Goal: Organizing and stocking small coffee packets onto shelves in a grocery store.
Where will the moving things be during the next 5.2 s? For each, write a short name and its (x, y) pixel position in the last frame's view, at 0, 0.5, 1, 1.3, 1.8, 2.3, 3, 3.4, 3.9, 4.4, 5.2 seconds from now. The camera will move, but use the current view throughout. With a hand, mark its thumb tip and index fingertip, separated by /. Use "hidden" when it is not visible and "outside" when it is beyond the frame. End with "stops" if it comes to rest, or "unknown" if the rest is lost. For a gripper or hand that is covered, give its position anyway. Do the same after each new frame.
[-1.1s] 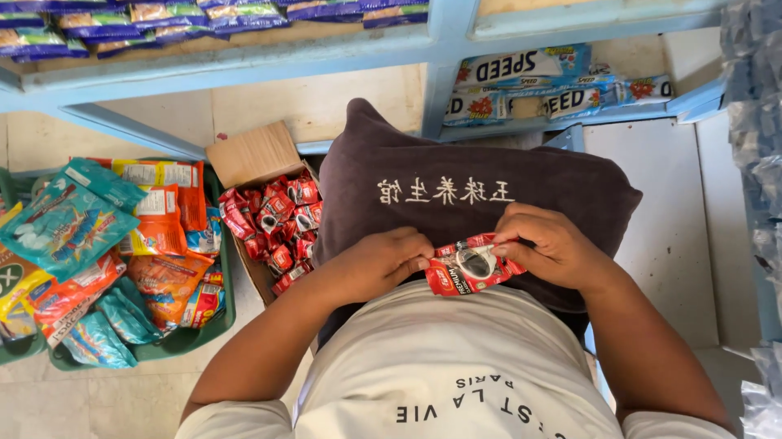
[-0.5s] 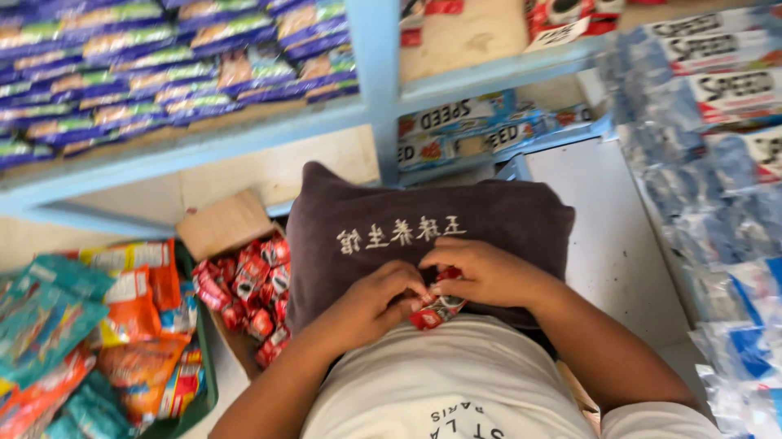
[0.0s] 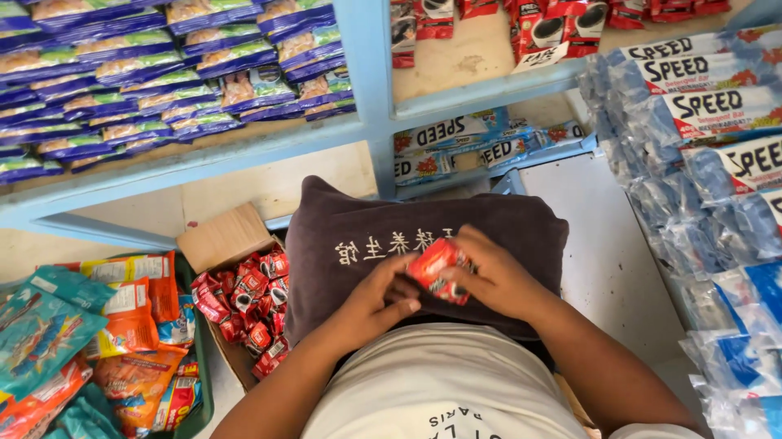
red Great Taste coffee packet: (441, 271) (418, 262) (390, 251) (385, 246) (409, 253) (414, 257) (432, 204) (441, 117) (406, 53) (398, 48) (390, 36)
left hand: (415, 305)/(416, 261) (419, 271)/(411, 237) (377, 239)/(386, 232) (373, 237)/(379, 230) (394, 245)/(395, 234) (401, 250)/(400, 237) (413, 191)/(414, 177) (427, 162)/(409, 110) (422, 140)/(408, 87) (436, 136)/(418, 75) (434, 118)/(408, 51)
right hand: (439, 284)/(436, 269) (422, 259)/(419, 244) (411, 274)/(426, 243) (400, 280)/(403, 259) (414, 253)/(409, 238) (431, 240)/(415, 239) (441, 226)/(446, 191) (448, 141)/(457, 111) (415, 82)/(419, 63) (406, 85)/(411, 65) (404, 66)/(406, 4)

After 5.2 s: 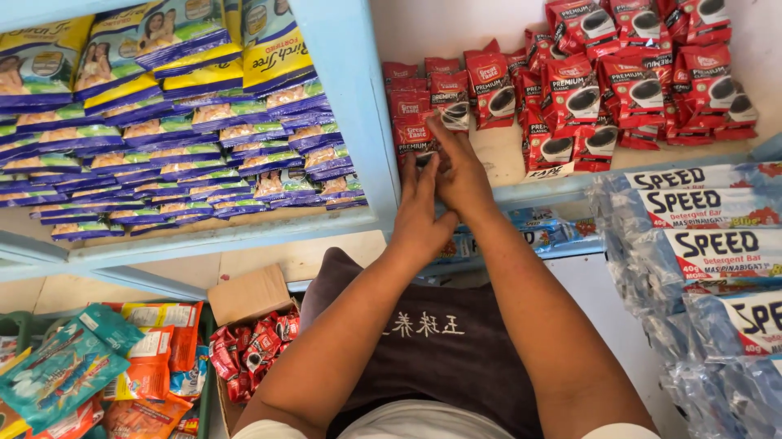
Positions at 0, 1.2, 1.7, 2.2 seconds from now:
left hand: (451, 216)/(431, 155) (253, 345)/(252, 335) (303, 345)/(306, 327) (295, 342)/(300, 334)

